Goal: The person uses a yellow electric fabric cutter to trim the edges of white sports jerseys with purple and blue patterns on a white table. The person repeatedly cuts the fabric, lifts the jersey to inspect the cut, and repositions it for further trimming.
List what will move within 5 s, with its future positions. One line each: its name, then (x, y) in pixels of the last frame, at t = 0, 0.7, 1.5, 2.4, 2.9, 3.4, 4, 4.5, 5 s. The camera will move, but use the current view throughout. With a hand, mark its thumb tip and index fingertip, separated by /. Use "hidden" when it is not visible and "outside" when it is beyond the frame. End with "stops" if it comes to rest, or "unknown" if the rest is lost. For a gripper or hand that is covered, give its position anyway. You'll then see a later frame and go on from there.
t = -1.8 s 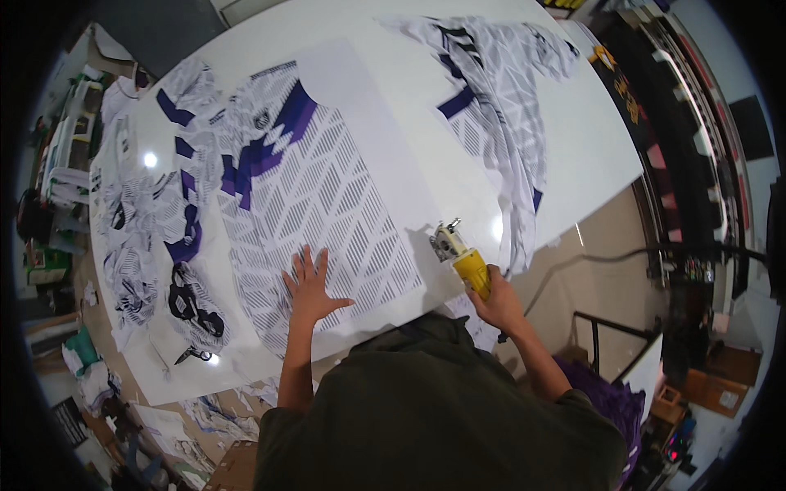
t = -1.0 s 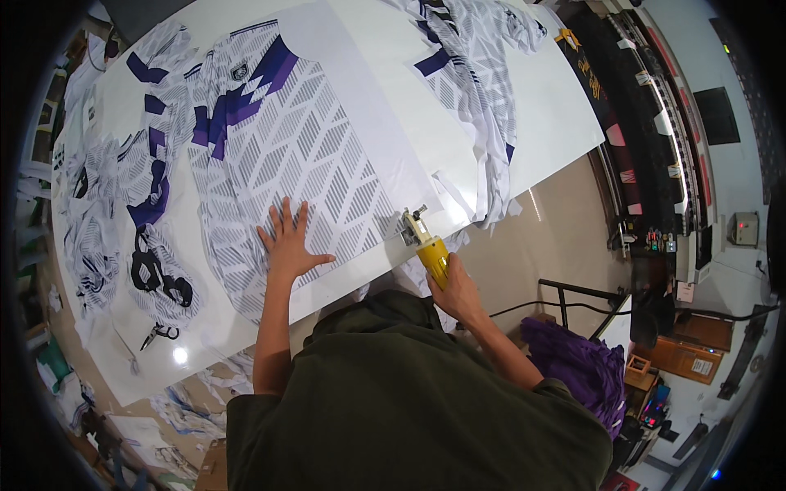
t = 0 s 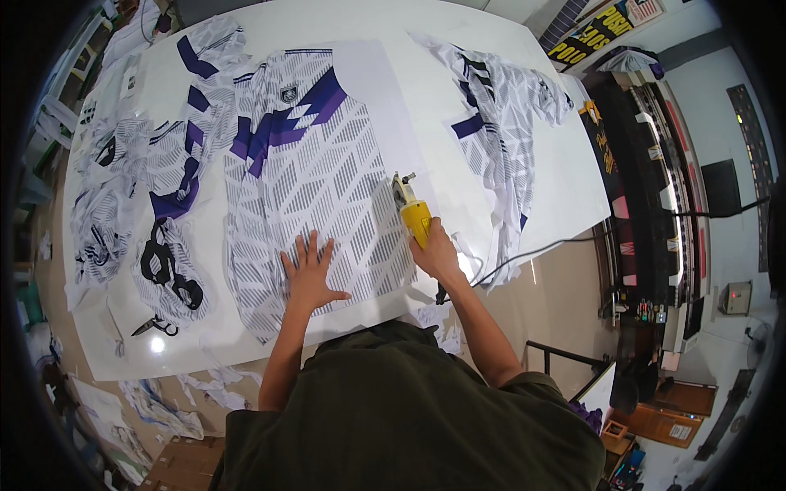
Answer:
yellow electric fabric cutter: (414, 215) (394, 142) (395, 108) (375, 97) (359, 82) (352, 58) (412, 89) (473, 253) (433, 290)
jersey front panel with purple band and crest: (313, 184) (313, 184) (313, 184) (313, 184) (313, 184) (313, 184) (314, 193) (313, 230) (296, 241)
left hand: (347, 301)/(329, 241) (349, 303)/(330, 243) (347, 307)/(331, 247) (349, 305)/(331, 246) (353, 303)/(335, 246) (356, 303)/(340, 249) (344, 263)/(329, 249) (319, 293)/(310, 232) (302, 305)/(284, 241)
right hand: (413, 240)/(432, 229) (392, 164)/(410, 155) (406, 125)/(415, 110) (385, 115)/(394, 98) (359, 99)/(377, 86) (345, 73)/(368, 63) (405, 100)/(424, 101) (471, 274)/(487, 264) (433, 314)/(449, 302)

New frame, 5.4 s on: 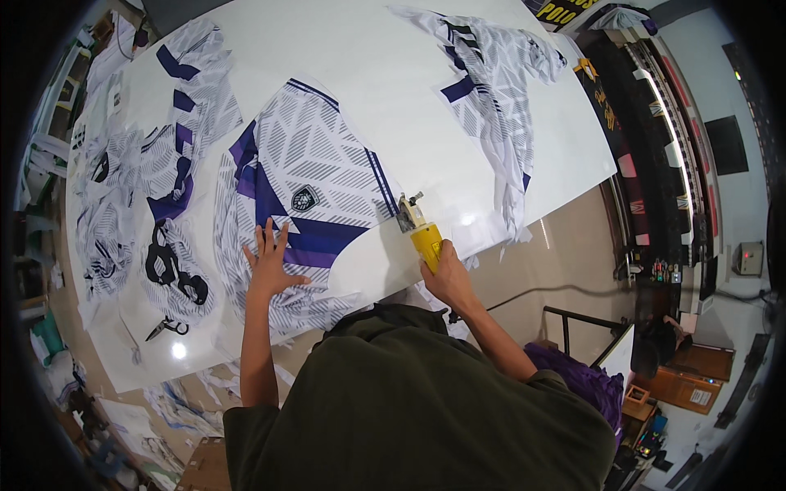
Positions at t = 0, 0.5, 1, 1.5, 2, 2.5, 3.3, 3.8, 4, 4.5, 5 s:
yellow electric fabric cutter: (425, 238) (416, 217) (399, 176) (404, 164) (378, 138) (355, 114) (322, 83) (384, 106) (445, 145) (521, 214) (528, 182)
jersey front panel with purple band and crest: (298, 223) (300, 222) (301, 222) (288, 221) (288, 219) (285, 219) (281, 220) (283, 224) (291, 208) (143, 48) (82, 155)
left hand: (307, 288)/(284, 225) (308, 288)/(285, 225) (309, 289)/(286, 227) (287, 307)/(273, 241) (328, 270)/(300, 221) unknown
right hand: (424, 263)/(442, 250) (418, 242)/(436, 229) (406, 202)/(421, 187) (413, 189)/(425, 172) (387, 166)/(399, 150) (367, 142)/(380, 126) (338, 110)/(347, 92) (392, 124)/(410, 116) (449, 159)/(459, 157) (515, 228)/(518, 227) (523, 196)/(524, 199)

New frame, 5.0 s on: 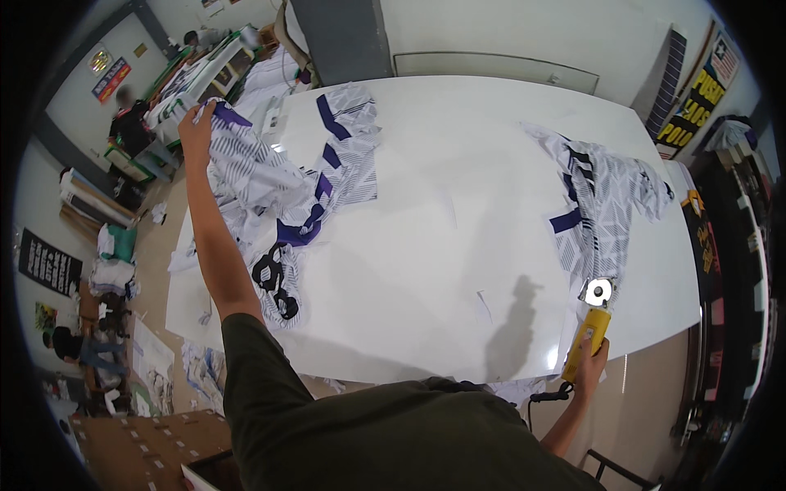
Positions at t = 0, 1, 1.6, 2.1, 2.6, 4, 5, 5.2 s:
yellow electric fabric cutter: (593, 327) (583, 290) (643, 320) (653, 282) (651, 289) (651, 289) (656, 278) (649, 286)
jersey front panel with purple band and crest: (246, 166) (313, 191) stops
jersey back panel printed NATHAN 20: (598, 215) (598, 215) (615, 233) (567, 213) (540, 235) (569, 167) (557, 215) (557, 215)
jersey sleeve fabric with navy cuffs and stripes: (570, 239) (570, 239) (575, 239) (460, 191) (437, 229) (425, 176) (432, 215) (432, 215)
left hand: (218, 99)/(215, 106) (251, 145)/(248, 142) (546, 272)/(549, 251) (463, 242)/(455, 222) (414, 346)/(409, 347) (309, 222)/(299, 216) (399, 319)/(366, 285) (398, 320)/(365, 286)
right hand: (590, 338)/(591, 341) (582, 316)/(587, 317) (633, 328)/(630, 336) (641, 288)/(643, 302) (555, 282)/(553, 275) (658, 232)/(650, 218) (625, 291)/(636, 285) (638, 291)/(639, 303)

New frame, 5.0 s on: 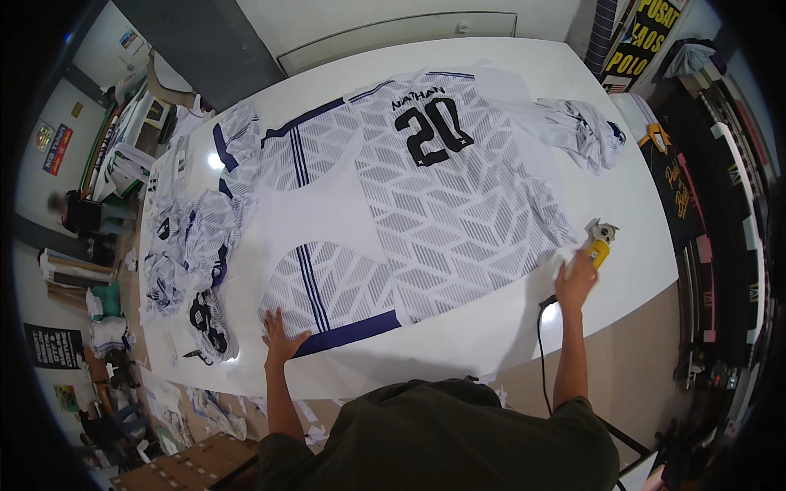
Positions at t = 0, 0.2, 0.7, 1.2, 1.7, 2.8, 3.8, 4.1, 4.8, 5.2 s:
yellow electric fabric cutter: (597, 250) (597, 254) (537, 320) (428, 364) (418, 345) (378, 260) (345, 167) (383, 215) (499, 280) (417, 293)
jersey back panel printed NATHAN 20: (457, 196) (457, 196) (457, 196) (457, 196) (457, 196) (457, 196) (457, 196) (457, 196) (474, 188) (477, 200)
jersey sleeve fabric with navy cuffs and stripes: (317, 223) (317, 223) (317, 223) (317, 223) (317, 223) (317, 223) (317, 223) (317, 223) (358, 284) (358, 285)
left hand: (310, 336)/(277, 309) (310, 337)/(277, 310) (312, 342)/(278, 314) (311, 352)/(281, 315) (312, 352)/(281, 315) (314, 356)/(281, 317) (314, 359)/(281, 320) (307, 298)/(277, 274) (354, 299)/(333, 277) (346, 281)/(320, 255)
right hand: (562, 265)/(577, 255) (585, 258)/(592, 268) (533, 332)/(544, 329) (439, 384)/(459, 368) (434, 366)/(451, 351) (404, 281)/(419, 266) (366, 184)/(387, 168) (404, 231)/(423, 222) (500, 299)/(519, 290) (428, 313)/(450, 303)

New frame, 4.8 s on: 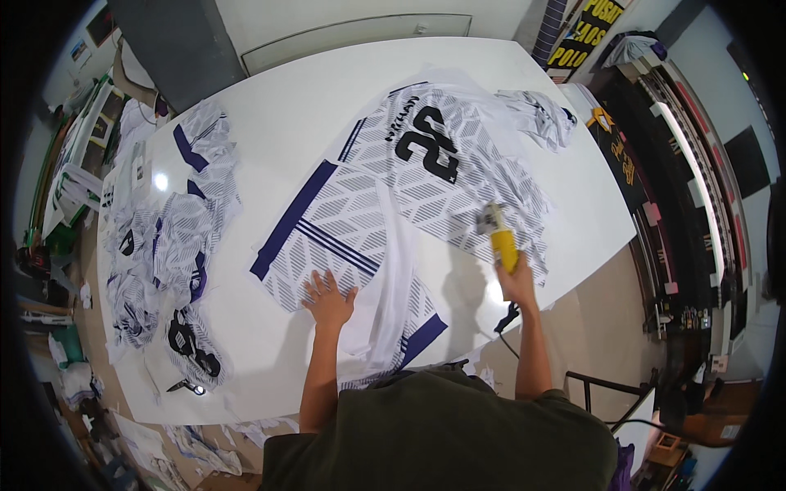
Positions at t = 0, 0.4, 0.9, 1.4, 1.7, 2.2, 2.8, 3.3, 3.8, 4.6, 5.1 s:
yellow electric fabric cutter: (502, 243) (440, 262) (409, 241) (405, 227) (404, 214) (395, 192) (376, 170) (359, 158) (330, 139) (556, 197) (498, 214)
jersey back panel printed NATHAN 20: (454, 172) (457, 182) (463, 179) (463, 179) (463, 179) (463, 179) (463, 179) (463, 179) (463, 179) (388, 198) (311, 197)
jersey sleeve fabric with navy cuffs and stripes: (354, 276) (352, 277) (347, 271) (348, 273) (347, 270) (345, 268) (341, 267) (340, 266) (337, 271) (284, 378) (284, 378)
left hand: (356, 290)/(328, 271) (343, 273)/(311, 250) (358, 300)/(332, 257) (359, 301)/(334, 257) (357, 302)/(333, 257) (354, 305)/(330, 259) (352, 308)/(328, 260) (352, 309)/(328, 262) (347, 316)/(319, 272) (279, 171)/(267, 154) (334, 297)/(303, 259)
right hand: (499, 265)/(512, 255) (440, 287)/(456, 275) (406, 266)/(425, 256) (402, 252)/(421, 243) (403, 238)/(421, 227) (401, 215)/(414, 200) (388, 190)/(396, 170) (373, 175)/(378, 156) (341, 154)/(351, 140) (552, 209)/(557, 207) (497, 229)/(500, 225)

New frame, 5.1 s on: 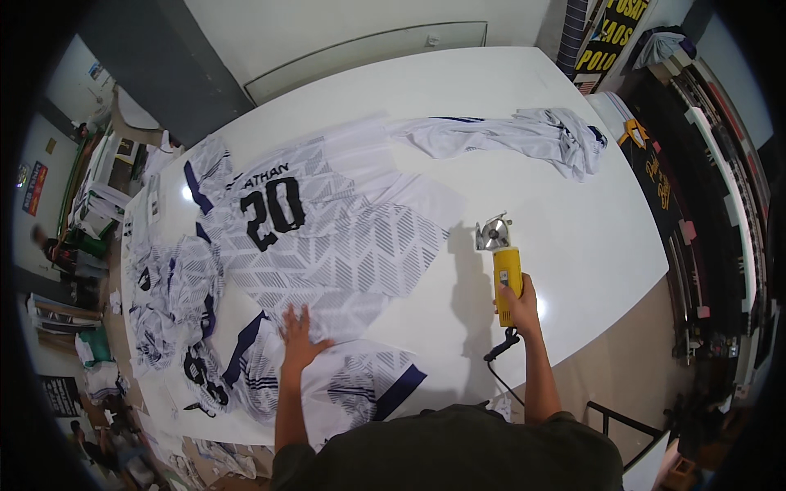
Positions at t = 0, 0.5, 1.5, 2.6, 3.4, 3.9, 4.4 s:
yellow electric fabric cutter: (506, 266) (466, 365) (431, 407) (404, 303) (379, 209) (409, 230) (396, 219)
jersey back panel printed NATHAN 20: (313, 239) (307, 275) (318, 277) (318, 277) (312, 272) (313, 286) (308, 286)
left hand: (334, 344)/(303, 305) (365, 371)/(356, 340) (389, 412)/(385, 384) (392, 410)/(388, 385) (396, 395)/(387, 378) (380, 412)/(368, 398) (376, 406)/(363, 393)
right hand: (502, 286)/(509, 278) (464, 391)/(483, 372) (427, 429)/(444, 421) (406, 329)/(423, 316) (379, 232)/(397, 217) (422, 252)/(430, 228) (415, 239)/(414, 215)

